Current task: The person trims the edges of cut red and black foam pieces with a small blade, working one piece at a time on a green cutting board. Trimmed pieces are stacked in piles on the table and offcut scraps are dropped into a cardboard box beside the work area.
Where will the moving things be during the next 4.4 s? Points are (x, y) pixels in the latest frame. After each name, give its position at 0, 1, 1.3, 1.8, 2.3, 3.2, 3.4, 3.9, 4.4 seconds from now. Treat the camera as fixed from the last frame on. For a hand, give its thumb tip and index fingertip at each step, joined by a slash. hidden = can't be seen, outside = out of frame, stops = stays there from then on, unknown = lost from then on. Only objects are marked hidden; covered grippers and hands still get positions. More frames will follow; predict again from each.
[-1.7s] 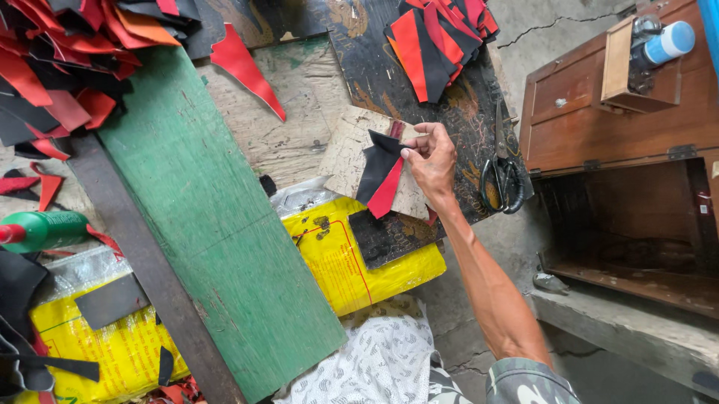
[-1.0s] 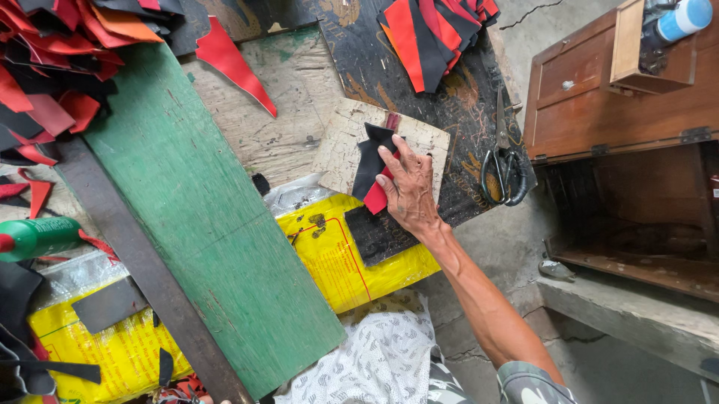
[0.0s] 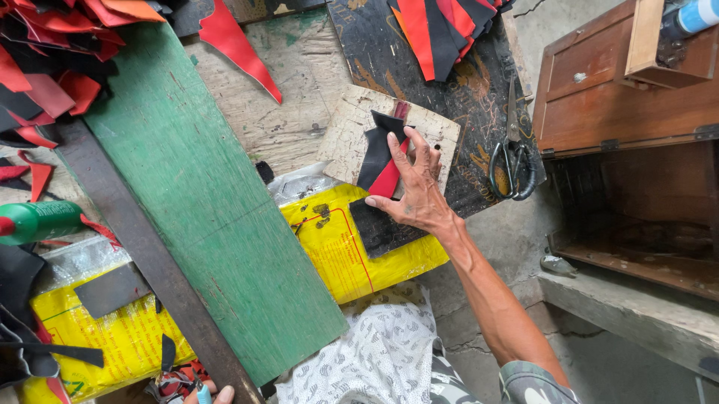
right hand: (367, 206)/(390, 136) (374, 163)/(388, 117) (373, 164)/(388, 118) (377, 166)/(389, 127) (380, 159)/(386, 125) (371, 188)/(379, 123) (370, 188)/(380, 119) (372, 195)/(381, 116) (372, 198)/(379, 116)

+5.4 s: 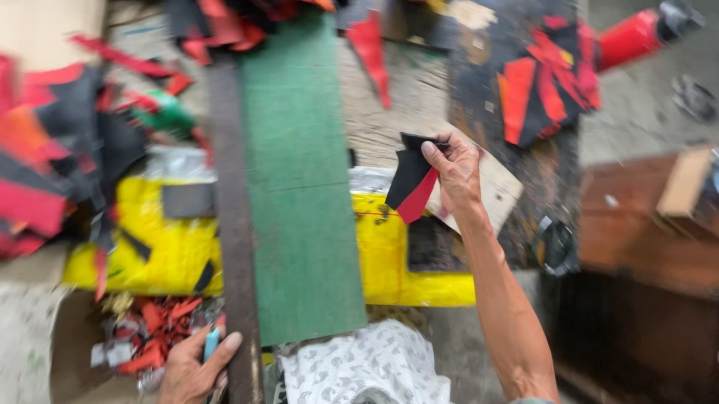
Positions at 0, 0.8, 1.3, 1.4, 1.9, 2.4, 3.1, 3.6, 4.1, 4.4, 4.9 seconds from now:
red and black foam piece: (415, 180) (267, 173) (256, 177) (251, 178) (248, 154) (240, 153) (243, 168) (246, 162) stops
long dark metal ruler: (235, 224) (226, 241) (235, 236) (236, 236) (250, 234) (254, 231) stops
small blue-handled knife: (211, 342) (185, 367) (205, 355) (206, 358) (231, 339) (237, 337) (241, 334) (246, 332) (241, 331) stops
left hand: (234, 341)/(231, 342) (210, 361)/(214, 368) (228, 351)/(230, 363) (228, 351)/(232, 361) (253, 332)/(249, 350) (258, 321)/(255, 345) (259, 319)/(248, 351) (263, 320)/(254, 348) (258, 318)/(250, 342) (255, 319)/(246, 338) (255, 318)/(243, 338)
right hand: (427, 147)/(429, 141) (279, 187)/(263, 137) (284, 219)/(257, 151) (266, 212)/(247, 148) (256, 172)/(236, 136) (258, 169)/(249, 134) (253, 159)/(231, 129) (267, 181)/(234, 140) (267, 164)/(236, 134) (248, 165)/(231, 127) (260, 171)/(234, 129)

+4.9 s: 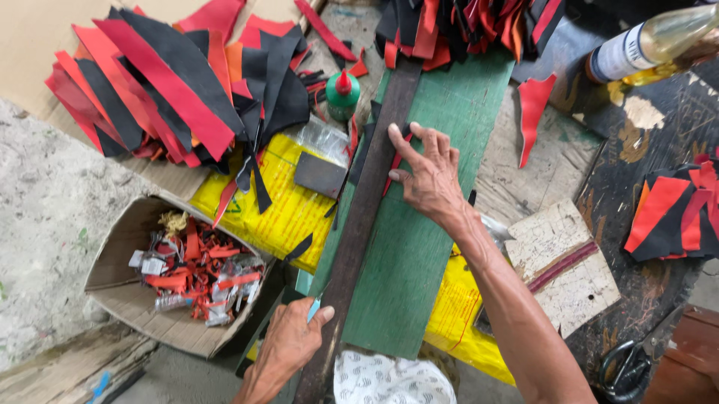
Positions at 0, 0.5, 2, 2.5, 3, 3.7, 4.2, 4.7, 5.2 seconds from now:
right hand: (393, 177)/(393, 131) (394, 176)/(391, 131) (377, 99)/(380, 85) (377, 166)/(377, 107) (376, 164)/(377, 106) (377, 162)/(393, 124) (398, 161)/(398, 131) stops

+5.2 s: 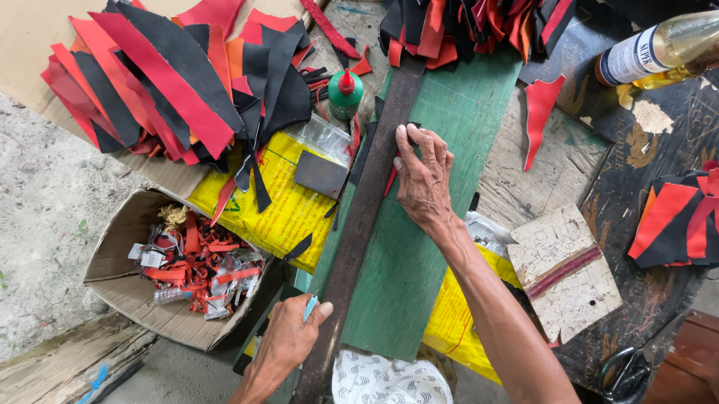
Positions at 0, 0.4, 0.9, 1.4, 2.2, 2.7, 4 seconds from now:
small blue-handled knife: (310, 307) (308, 310) (331, 184) (378, 125) (383, 118) (382, 121) (356, 200)
left hand: (330, 303)/(311, 322) (328, 303)/(309, 315) (333, 194)/(333, 173) (381, 129)/(383, 121) (383, 117)/(379, 128) (383, 121)/(378, 131) (356, 205)/(356, 195)
right hand: (399, 164)/(400, 129) (371, 191)/(400, 124) (371, 190)/(399, 114) (384, 186)/(400, 114) (382, 190)/(398, 114) (382, 192)/(397, 114) (376, 192)/(397, 112)

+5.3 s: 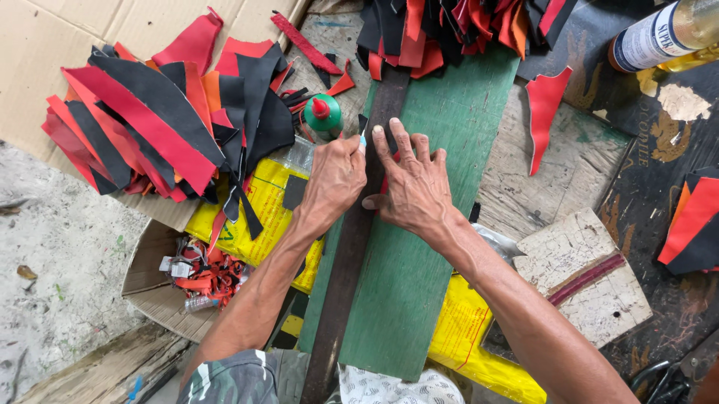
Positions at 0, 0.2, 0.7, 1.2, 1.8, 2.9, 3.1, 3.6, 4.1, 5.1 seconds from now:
red and black foam piece: (388, 175) (388, 175) (388, 175) (388, 175) (388, 175) (388, 175) (388, 175) (388, 175) (390, 177) (469, 230)
small blue-handled knife: (362, 141) (362, 143) (351, 184) (322, 216) (362, 140) (354, 177) (344, 217) (320, 221) (346, 182) (390, 226)
left hand: (361, 141)/(359, 152) (360, 146)/(356, 160) (347, 193)/(345, 198) (327, 229)/(325, 214) (361, 140)/(363, 145) (354, 181)/(351, 188) (343, 221)/(343, 221) (335, 221)/(324, 207) (350, 190)/(343, 168) (427, 237)/(406, 214)
right hand: (370, 211)/(379, 130) (370, 211)/(379, 130) (369, 211)/(378, 131) (367, 211)/(378, 132) (369, 212)/(378, 130) (373, 210)/(379, 130) (371, 212)/(378, 132) (372, 190)/(363, 139) (402, 155)/(409, 129) (505, 212)/(507, 194)

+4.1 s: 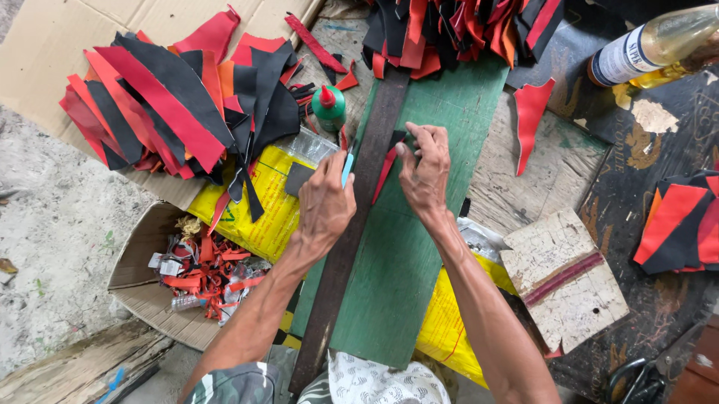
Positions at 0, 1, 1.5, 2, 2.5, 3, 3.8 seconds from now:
red and black foam piece: (388, 166) (460, 215) (462, 220) (457, 222) (458, 224) (539, 229) (713, 221)
small blue-handled knife: (347, 168) (387, 208) (398, 192) (451, 170) (451, 167) (458, 171) (325, 219)
left hand: (350, 176)/(345, 154) (421, 218)/(402, 198) (433, 192)/(415, 182) (477, 212)/(470, 172) (476, 206)/(469, 174) (494, 195)/(481, 157) (349, 224)/(336, 213)
right hand: (399, 148)/(407, 123) (493, 201)/(495, 186) (464, 253)/(477, 239) (443, 258)/(460, 241) (446, 262)/(462, 243) (524, 263)/(539, 246) (652, 242)/(668, 223)

